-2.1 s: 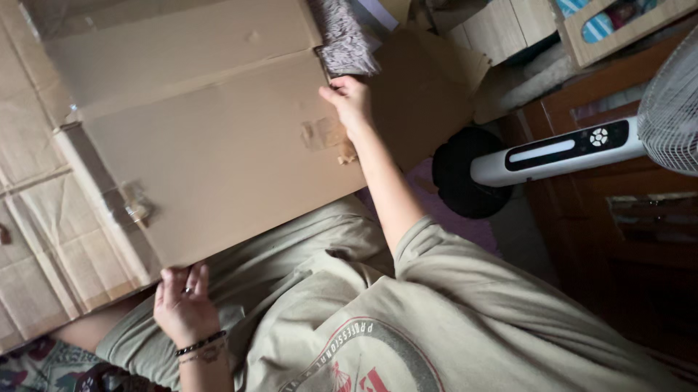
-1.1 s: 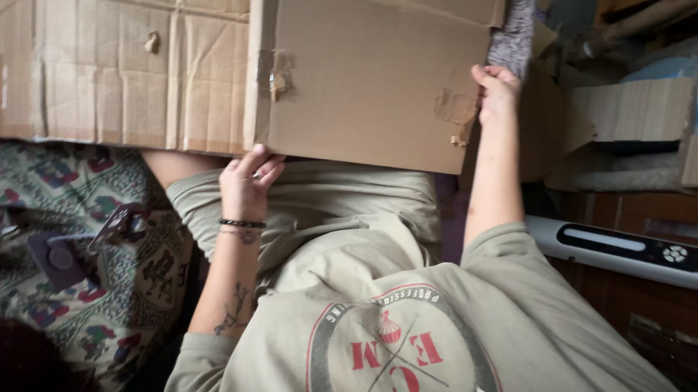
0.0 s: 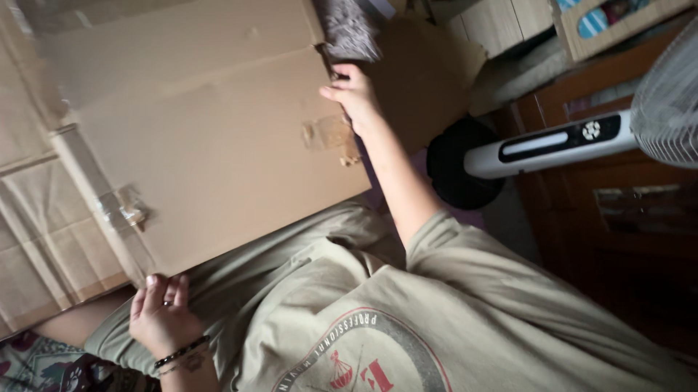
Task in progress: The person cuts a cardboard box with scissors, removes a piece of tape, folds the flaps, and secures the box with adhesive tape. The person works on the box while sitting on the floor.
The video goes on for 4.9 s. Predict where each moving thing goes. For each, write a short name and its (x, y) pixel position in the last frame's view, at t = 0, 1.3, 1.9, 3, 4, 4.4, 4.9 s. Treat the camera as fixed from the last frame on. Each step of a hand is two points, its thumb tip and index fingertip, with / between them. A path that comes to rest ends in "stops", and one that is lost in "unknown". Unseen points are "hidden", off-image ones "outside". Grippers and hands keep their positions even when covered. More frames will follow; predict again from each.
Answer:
large brown cardboard panel: (218, 158) (67, 183) (97, 244) (31, 252) (53, 263) (19, 296) (17, 300)
black-handled scissors: hidden hidden (207, 29) (320, 47) (270, 254) (263, 259) (238, 271)
left hand: (151, 279)/(153, 282) outside outside (57, 220)/outside (23, 228)/outside (167, 309)/(193, 300) (146, 272)/(161, 265)
right hand: (325, 95)/(336, 71) (301, 116)/(303, 101) (266, 47)/(260, 24) (319, 67)/(319, 61) (292, 265)/(307, 273) (284, 272)/(295, 279) (259, 285)/(271, 290)

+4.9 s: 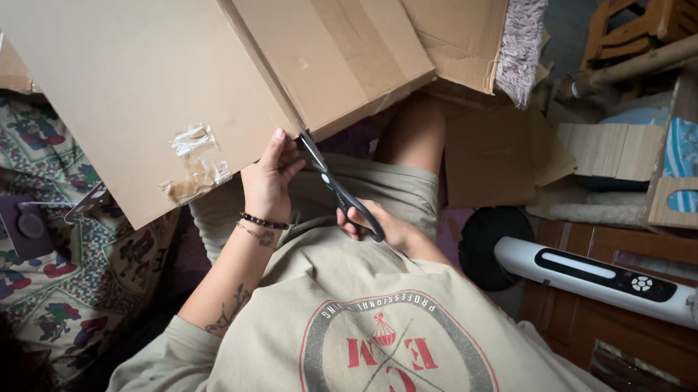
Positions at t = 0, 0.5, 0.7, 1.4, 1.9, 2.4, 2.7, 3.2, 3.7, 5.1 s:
large brown cardboard panel: (196, 82) (197, 85) (196, 85) (198, 88) (198, 88) (196, 91) (195, 93) (201, 92) (204, 97) (205, 97)
black-handled scissors: (336, 188) (332, 181) (328, 177) (325, 173) (324, 171) (322, 169) (320, 166) (319, 165) (314, 148) (311, 140)
left hand: (280, 135)/(287, 140) (285, 136)/(287, 135) (283, 137)/(285, 137) (282, 138)/(285, 138) (281, 141)/(282, 140) (285, 144)/(287, 143) (286, 148)/(288, 146) (289, 148)/(287, 147) (295, 155)/(294, 154) (296, 158)/(296, 158)
right hand: (352, 209)/(342, 223) (348, 200)/(333, 216) (345, 198)/(333, 216) (338, 193)/(331, 210) (334, 193)/(335, 205) (330, 191)/(332, 205) (328, 186)/(329, 200) (328, 187)/(329, 199) (323, 167)/(321, 187) (324, 165)/(309, 190)

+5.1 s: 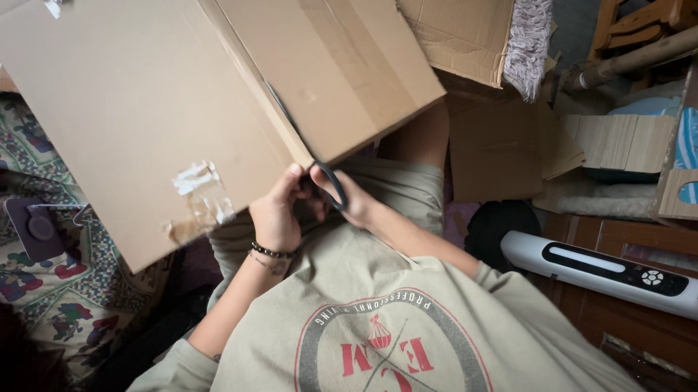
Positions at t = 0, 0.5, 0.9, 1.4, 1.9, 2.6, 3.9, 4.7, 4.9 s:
large brown cardboard panel: (191, 109) (168, 97) (182, 96) (183, 100) (174, 100) (189, 95) (207, 100) (214, 111) (210, 103)
black-handled scissors: (305, 147) (383, 158) (306, 138) (305, 122) (303, 118) (312, 105) (318, 89) (311, 81) (321, 56)
left hand: (290, 167)/(290, 167) (274, 160)/(273, 159) (295, 174)/(292, 170) (309, 187)/(308, 182) (309, 186)/(308, 185) (319, 191)/(322, 191) (327, 202)/(331, 206) (330, 206)/(335, 209) (333, 212)/(338, 216)
right hand: (320, 174)/(305, 199) (399, 177)/(392, 200) (332, 141)/(320, 182) (324, 149)/(315, 174) (318, 151)/(317, 164) (323, 132)/(320, 154) (322, 111)/(317, 129) (316, 101)/(309, 112) (323, 76)/(328, 116)

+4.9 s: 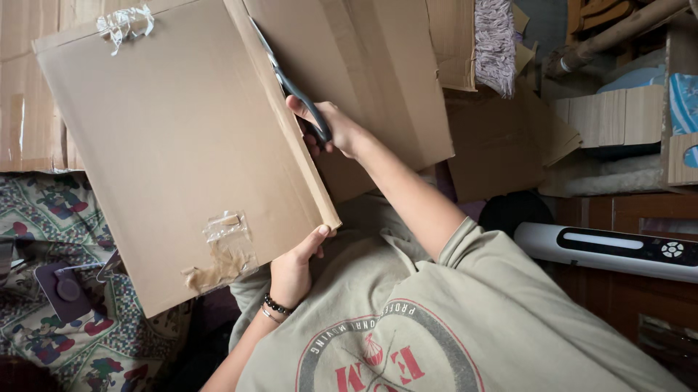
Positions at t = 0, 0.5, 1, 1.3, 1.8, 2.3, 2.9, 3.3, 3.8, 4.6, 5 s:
large brown cardboard panel: (188, 147) (195, 156) (192, 158) (197, 162) (207, 161) (153, 145) (89, 130) (145, 138) (168, 118) (272, 134) (272, 124)
narrow cardboard flap: hidden hidden hidden hidden hidden (349, 88) (421, 92) (513, 173) (449, 229) (467, 255) (467, 255)
black-handled scissors: (288, 84) (282, 88) (275, 75) (269, 63) (276, 44) (436, 63) (501, 112) (544, 214) (503, 164) (405, 44) (406, 48)
left hand: (322, 230)/(328, 233) (325, 230)/(333, 234) (326, 230)/(334, 232) (327, 232)/(336, 234) (331, 234)/(337, 239) (304, 234)/(316, 220) (149, 196)/(81, 191) (128, 191)/(123, 173) (203, 160)/(191, 160) (303, 218)/(303, 210) (309, 208)/(309, 206)
right hand: (292, 102)/(305, 138) (285, 105)/(286, 120) (283, 98)/(276, 100) (275, 87)/(268, 85) (273, 56)/(287, 86) (411, 94)/(448, 84) (478, 139)/(498, 139) (520, 216)/(526, 219) (452, 244)/(459, 252) (426, 49)/(431, 49) (376, 164)/(369, 134)

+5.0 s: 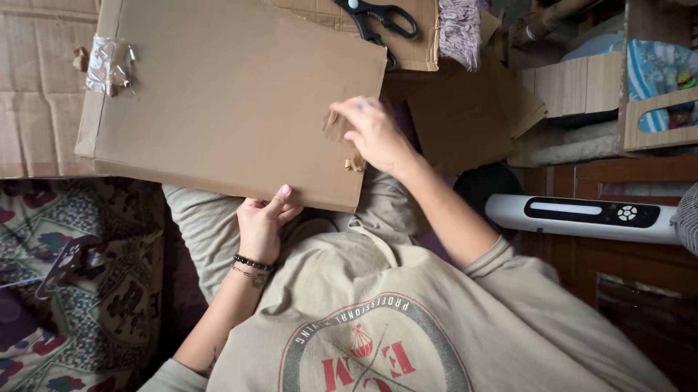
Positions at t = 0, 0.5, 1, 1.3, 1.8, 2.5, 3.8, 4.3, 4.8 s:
large brown cardboard panel: (234, 103) (235, 104) (221, 102) (260, 106) (313, 116) (315, 110) (312, 113) (318, 108) (317, 109)
crumpled piece of packing tape: (342, 136) (344, 137) (407, 138) (423, 131) (264, 106) (286, 84) (289, 88) (286, 74) (282, 72)
left hand: (285, 187)/(285, 186) (286, 188)/(286, 187) (276, 185)/(276, 189) (292, 191)/(293, 194) (313, 205)/(305, 220) (220, 60)/(213, 49) (242, 65)/(234, 58) (230, 52)/(225, 29) (221, 34)/(221, 35)
right hand: (347, 135)/(336, 103) (339, 126)/(345, 115) (388, 96)/(392, 92) (411, 79)/(417, 72) (262, 75)/(240, 38) (281, 57)/(269, 33) (278, 68)/(266, 40) (283, 59)/(287, 55) (282, 57)/(286, 54)

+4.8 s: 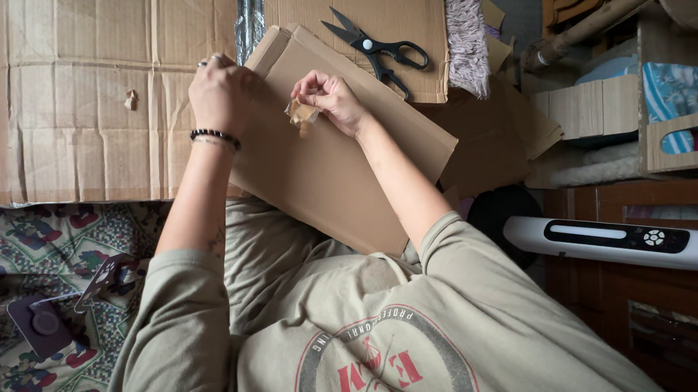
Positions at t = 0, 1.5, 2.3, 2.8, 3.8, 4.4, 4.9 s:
large brown cardboard panel: (333, 142) (333, 141) (337, 143) (325, 126) stops
crumpled piece of packing tape: (302, 114) (300, 115) (298, 113) (298, 157) (338, 160) (352, 146) (404, 159)
left hand: (247, 78)/(247, 78) (248, 92)/(252, 66) (216, 121)/(227, 112) (268, 149)/(277, 135) (334, 160)/(321, 136) (338, 157)/(322, 127) (315, 163)/(312, 140)
right hand: (302, 97)/(305, 94) (301, 98)/(304, 96) (302, 96)/(306, 94) (295, 132)/(301, 125) (352, 166)/(350, 148) (367, 144)/(365, 136) (411, 132)/(405, 152)

